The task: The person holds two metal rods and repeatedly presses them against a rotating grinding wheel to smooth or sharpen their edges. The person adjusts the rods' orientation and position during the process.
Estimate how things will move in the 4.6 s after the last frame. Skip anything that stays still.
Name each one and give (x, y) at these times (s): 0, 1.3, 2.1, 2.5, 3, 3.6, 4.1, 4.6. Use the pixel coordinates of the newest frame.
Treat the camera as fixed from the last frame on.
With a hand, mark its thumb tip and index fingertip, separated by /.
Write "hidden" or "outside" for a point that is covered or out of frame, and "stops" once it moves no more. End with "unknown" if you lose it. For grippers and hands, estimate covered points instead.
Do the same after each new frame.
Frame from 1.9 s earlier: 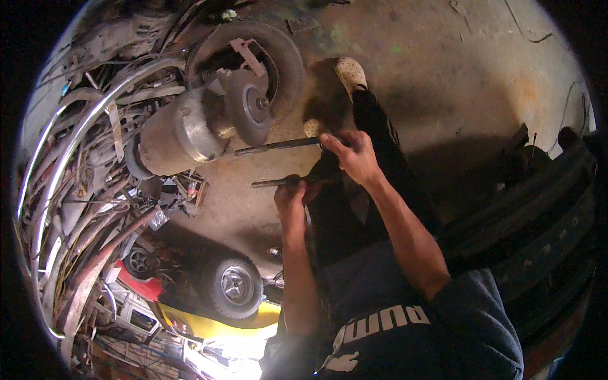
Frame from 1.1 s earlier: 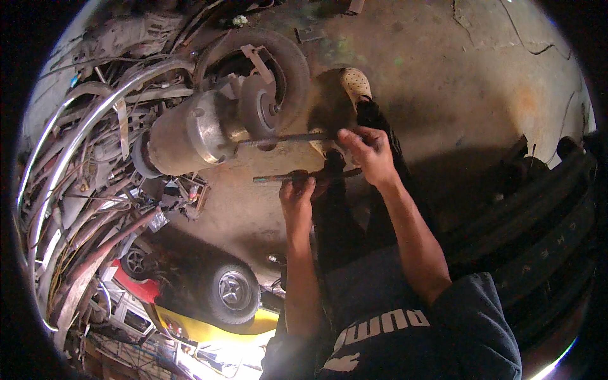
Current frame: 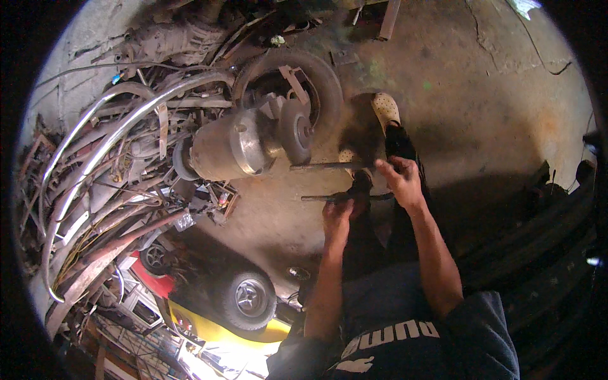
U-shaped metal rod (U-bolt): (347, 181) (349, 199) (318, 198) (353, 220) (389, 192) (378, 149) (346, 149) (339, 154)
left hand: (350, 201)/(345, 196) (361, 218)/(353, 212) (348, 215)/(341, 210) (367, 239)/(371, 226) (387, 207)/(392, 200) (381, 169)/(384, 162) (348, 170)/(351, 163) (338, 174)/(339, 166)
right hand: (378, 162)/(378, 169) (374, 199)/(379, 203) (365, 210)/(378, 202) (368, 221)/(395, 233) (393, 171)/(406, 182) (390, 127)/(394, 134) (355, 132)/(355, 136) (347, 157)/(350, 154)

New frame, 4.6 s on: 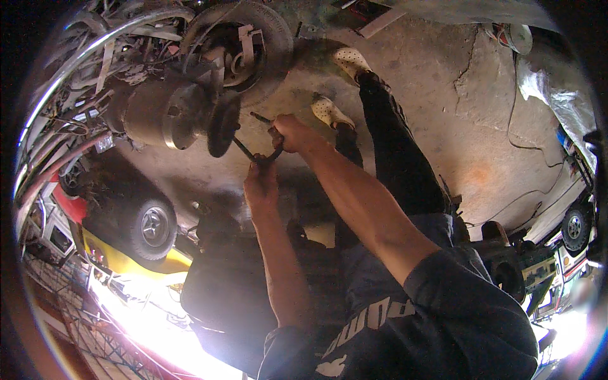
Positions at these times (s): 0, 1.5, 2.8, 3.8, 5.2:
U-shaped metal rod (U-bolt): (261, 141) (257, 145) (260, 158) (269, 155) (261, 145)
left hand: (253, 164)/(257, 156) (256, 169)/(259, 161) (263, 187)/(263, 177) (275, 185)/(278, 176) (262, 166)/(263, 159)
right hand: (268, 141)/(272, 139) (271, 125)/(268, 134) (274, 135)/(272, 145) (288, 137)/(285, 145) (280, 127)/(277, 135)

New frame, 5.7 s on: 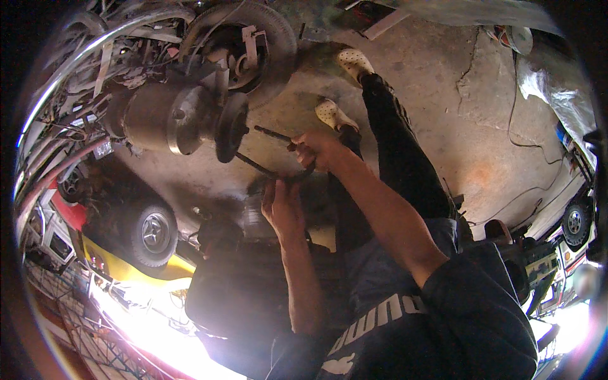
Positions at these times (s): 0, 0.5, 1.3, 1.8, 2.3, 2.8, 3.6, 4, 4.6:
left hand: (278, 181)/(280, 172) (280, 193)/(281, 183) (283, 189)/(285, 180) (287, 183)/(287, 177) (278, 180)/(278, 176) (283, 181)/(281, 177) (264, 172)/(267, 167) (268, 178)/(269, 172) (281, 193)/(280, 184)
right hand: (292, 138)/(289, 148) (289, 142)/(287, 153) (294, 142)/(290, 153) (300, 148)/(295, 156) (293, 148)/(289, 156) (300, 149)/(294, 157) (282, 138)/(279, 147) (285, 137)/(282, 146) (294, 144)/(290, 155)

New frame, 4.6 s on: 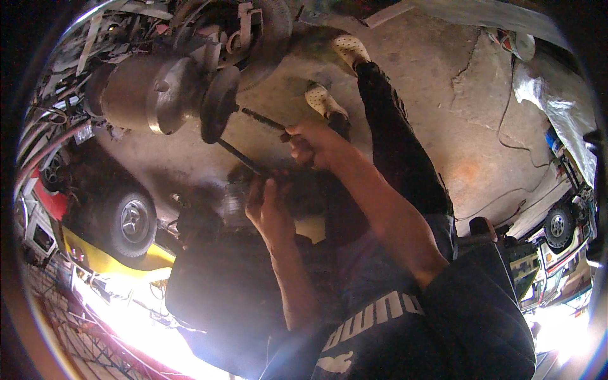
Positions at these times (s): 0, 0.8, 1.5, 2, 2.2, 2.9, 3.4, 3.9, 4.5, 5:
U-shaped metal rod (U-bolt): (266, 148) (274, 160) (246, 152) (246, 148) (247, 145) (242, 165) (238, 164) (236, 153) (230, 150) (235, 151)
left hand: (272, 179)/(270, 170) (298, 193)/(292, 181) (268, 165)/(271, 156) (266, 162)/(271, 157) (270, 163)/(272, 157) (255, 184)/(260, 181) (251, 183)/(255, 183) (262, 173)/(250, 163) (254, 172)/(241, 163) (258, 173)/(245, 165)
right hand: (286, 127)/(282, 139) (292, 152)/(296, 160) (258, 156)/(266, 154) (259, 150)/(269, 148) (262, 143)/(270, 142) (251, 147)/(259, 150) (254, 157)/(260, 156) (252, 148)/(257, 153) (243, 147)/(247, 156) (250, 150)/(252, 159)

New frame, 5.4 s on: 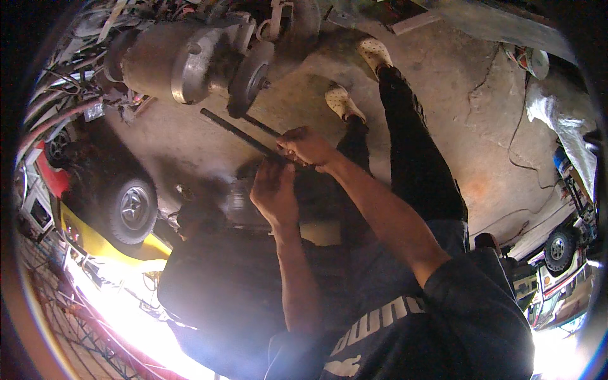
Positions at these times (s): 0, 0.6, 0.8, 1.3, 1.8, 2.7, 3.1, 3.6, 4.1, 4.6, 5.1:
U-shaped metal rod (U-bolt): (263, 139) (288, 144) (275, 140) (263, 136) (272, 142) (325, 161) (317, 196) (284, 198) (272, 137) (275, 119) (274, 114)
left hand: (289, 166)/(275, 156) (308, 171)/(293, 161) (295, 164)/(281, 154) (285, 160)/(272, 148) (301, 170)/(286, 159) (371, 186)/(364, 180) (384, 252)/(377, 239) (347, 247)/(325, 219) (305, 155)/(307, 140) (282, 134)/(298, 128) (286, 129)/(297, 124)
right hand: (277, 141)/(284, 150) (301, 140)/(305, 148) (288, 137)/(291, 144) (274, 140)/(275, 149) (284, 149)/(288, 159) (387, 153)/(364, 153) (387, 193)/(362, 183) (340, 169)/(357, 187) (273, 139)/(307, 155) (286, 108)/(314, 135) (287, 109)/(312, 136)

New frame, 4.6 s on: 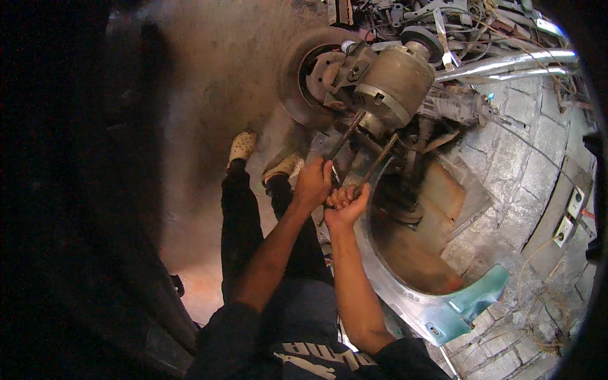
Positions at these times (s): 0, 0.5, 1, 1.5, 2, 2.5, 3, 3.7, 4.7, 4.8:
U-shaped metal rod (U-bolt): (349, 163) (344, 157) (339, 159) (329, 157) (333, 168) (329, 169) (323, 212) (472, 361) outside outside
left hand: (329, 161)/(323, 167) (319, 155)/(314, 159) (313, 158)/(309, 162) (307, 158)/(303, 160) (310, 167)/(305, 168) (306, 169)/(302, 172) (286, 221)/(288, 225) (444, 345)/(419, 343) (383, 358)/(390, 336) (375, 355)/(389, 331)
right hand: (369, 183)/(351, 199) (359, 177)/(339, 192) (352, 179)/(333, 193) (345, 180)/(325, 194) (347, 191)/(326, 204) (343, 191)/(324, 204) (354, 275)/(329, 286) outside outside outside

